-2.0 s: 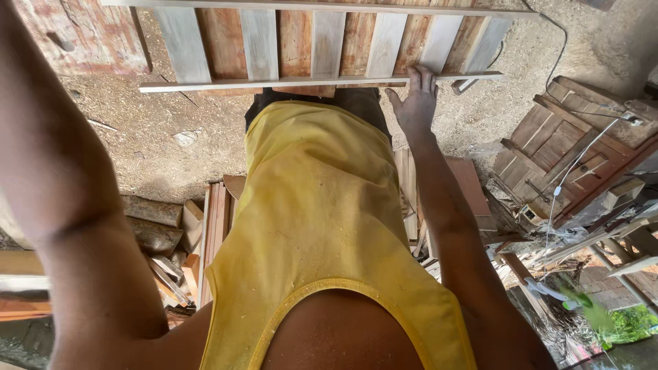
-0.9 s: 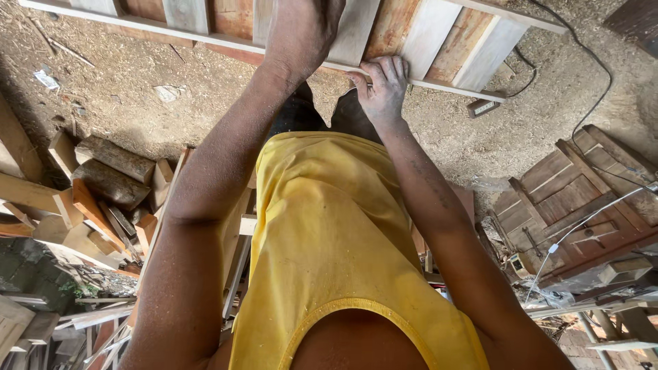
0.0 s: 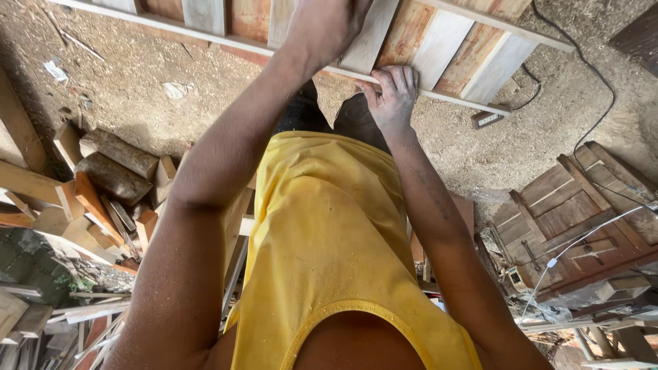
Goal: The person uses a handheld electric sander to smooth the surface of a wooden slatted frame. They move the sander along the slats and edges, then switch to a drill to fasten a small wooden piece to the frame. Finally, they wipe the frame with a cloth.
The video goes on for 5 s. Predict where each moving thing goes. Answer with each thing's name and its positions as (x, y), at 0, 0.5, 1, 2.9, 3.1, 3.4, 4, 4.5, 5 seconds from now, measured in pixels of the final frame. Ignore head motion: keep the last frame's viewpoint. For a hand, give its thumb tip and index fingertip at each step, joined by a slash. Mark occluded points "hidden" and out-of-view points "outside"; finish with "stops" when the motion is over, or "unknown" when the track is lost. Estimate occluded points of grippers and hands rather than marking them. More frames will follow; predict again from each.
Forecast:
wooden slatted frame: (288, 21) (343, 20) (378, 6) (437, 37) (436, 34) (446, 34) (441, 33) (413, 17) outside
green-handled chisel: hidden (92, 136) (191, 69) hidden (241, 49) (238, 46) (252, 59) (242, 59) (268, 113)
left hand: outside/(359, 2) (134, 147)/(104, 114) (216, 74)/(191, 52) unknown
right hand: (359, 75)/(372, 69) (359, 54)/(380, 48) (397, 16)/outside (469, 87)/(499, 63) (471, 81)/(498, 64) (473, 81)/(498, 63) (471, 80)/(499, 61) (472, 67)/(501, 57) (508, 63)/(528, 51)

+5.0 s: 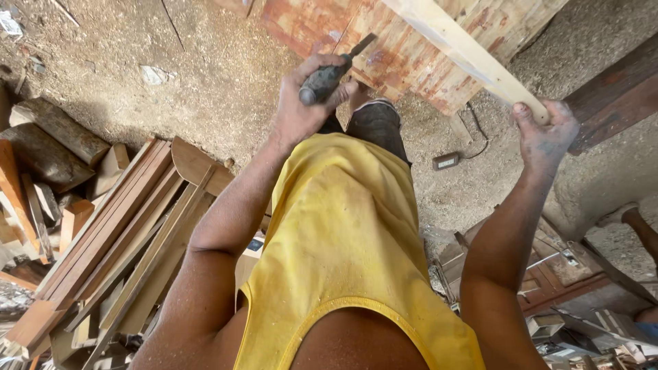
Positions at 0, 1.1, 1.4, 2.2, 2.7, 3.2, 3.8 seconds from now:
wooden slatted frame: (427, 23) (440, 22) (441, 20) (434, 16) (458, 32) (491, 60) (494, 61)
green-handled chisel: (335, 70) (370, 46) (373, 39) (363, 33) (385, 69) (424, 78) (428, 78)
left hand: (358, 83)/(346, 58) (384, 49)/(376, 31) (386, 40)/(376, 21) (384, 34)/(372, 20) (404, 64)/(395, 47) (438, 78)/(435, 64) (444, 72)/(436, 62)
right hand: (518, 103)/(532, 100) (511, 100)/(525, 100) (508, 99)/(523, 98) (509, 96)/(526, 95) (518, 97)/(529, 101) (505, 87)/(525, 87) (500, 83)/(524, 83)

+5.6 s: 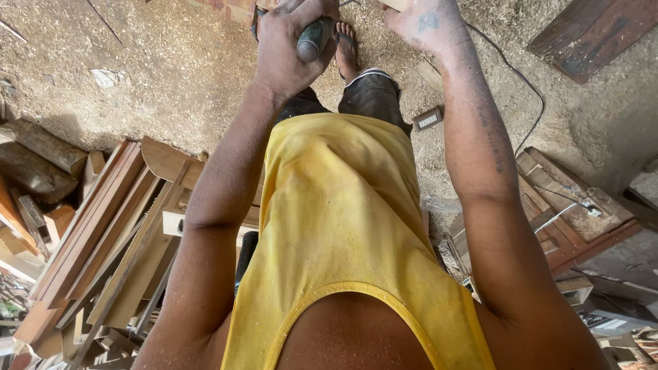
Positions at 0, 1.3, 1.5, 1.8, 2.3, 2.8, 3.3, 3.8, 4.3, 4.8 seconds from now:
green-handled chisel: (317, 34) (264, 26) (250, 47) (233, 68) (181, 49) outside outside outside outside outside
left hand: (328, 37)/(332, 18) (272, 38)/(272, 18) (266, 57)/(259, 40) (245, 73)/(232, 55) (196, 47)/(172, 39) outside outside outside outside outside

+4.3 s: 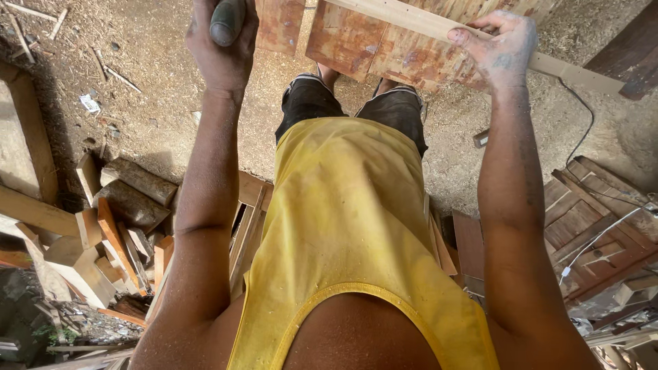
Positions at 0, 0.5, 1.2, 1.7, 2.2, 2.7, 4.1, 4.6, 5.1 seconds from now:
wooden slatted frame: (396, 14) (403, 16) (429, 18) (415, 22) (452, 14) (432, 5) (439, 2) outside outside
green-handled chisel: (228, 16) (243, 23) (388, 63) (344, 46) (339, 44) (379, 57) (385, 51) stops
left hand: (256, 6)/outside (265, 13)/(247, 6) (404, 64)/(389, 52) (371, 45)/(356, 34) (360, 40)/(345, 31) (386, 67)/(388, 41) (389, 57)/(394, 28) (391, 55)/(393, 30) (395, 61)/(394, 34)
right hand: (459, 37)/(471, 25) (461, 36)/(474, 25) (455, 28)/(471, 19) (459, 42)/(485, 17) (500, 3)/(515, 8) outside/(510, 1) outside outside outside

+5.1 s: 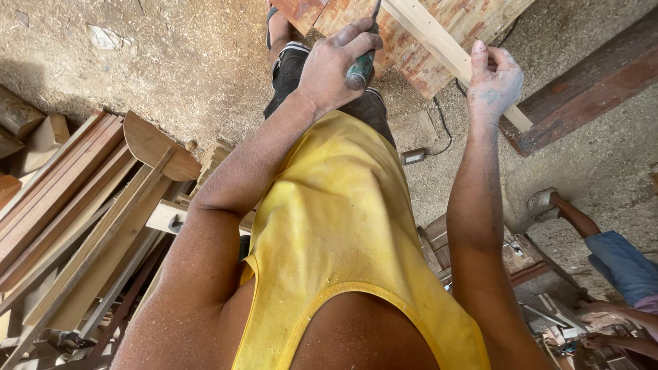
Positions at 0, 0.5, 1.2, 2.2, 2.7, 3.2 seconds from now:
wooden slatted frame: (416, 23) (411, 15) outside (352, 30) (391, 46) (394, 49)
green-handled chisel: (364, 57) (351, 53) (301, 13) (327, 79) (335, 74) (334, 67)
left hand: (370, 73)/(377, 46) (358, 70)/(362, 44) (315, 44)/(315, 5) (342, 86)/(343, 69) (340, 86)/(349, 68) (343, 79)/(348, 60)
right hand: (476, 44)/(479, 56) (476, 42)/(477, 55) (475, 53)/(479, 66) (398, 79)/(412, 71) (388, 52)/(407, 41) (385, 52)/(408, 41)

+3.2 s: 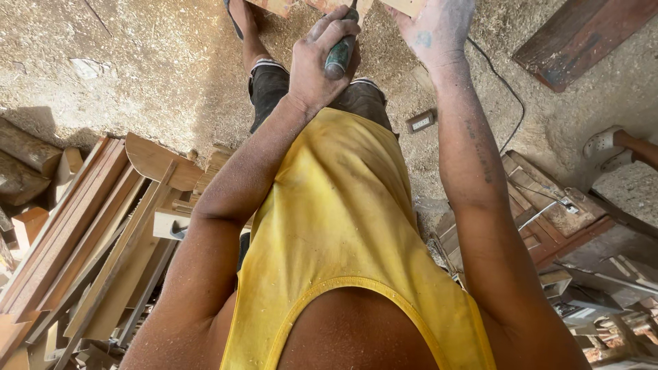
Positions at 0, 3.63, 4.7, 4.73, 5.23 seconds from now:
wooden slatted frame: (401, 5) outside (321, 9) (320, 10) (315, 6)
green-handled chisel: (343, 43) (366, 46) outside outside hidden
left hand: (355, 53)/(356, 31) (380, 47)/(366, 41) outside outside unknown
right hand: (391, 11)/outside (408, 19)/outside (386, 66)/(407, 39) (386, 66)/(406, 41) (380, 80)/(405, 45)

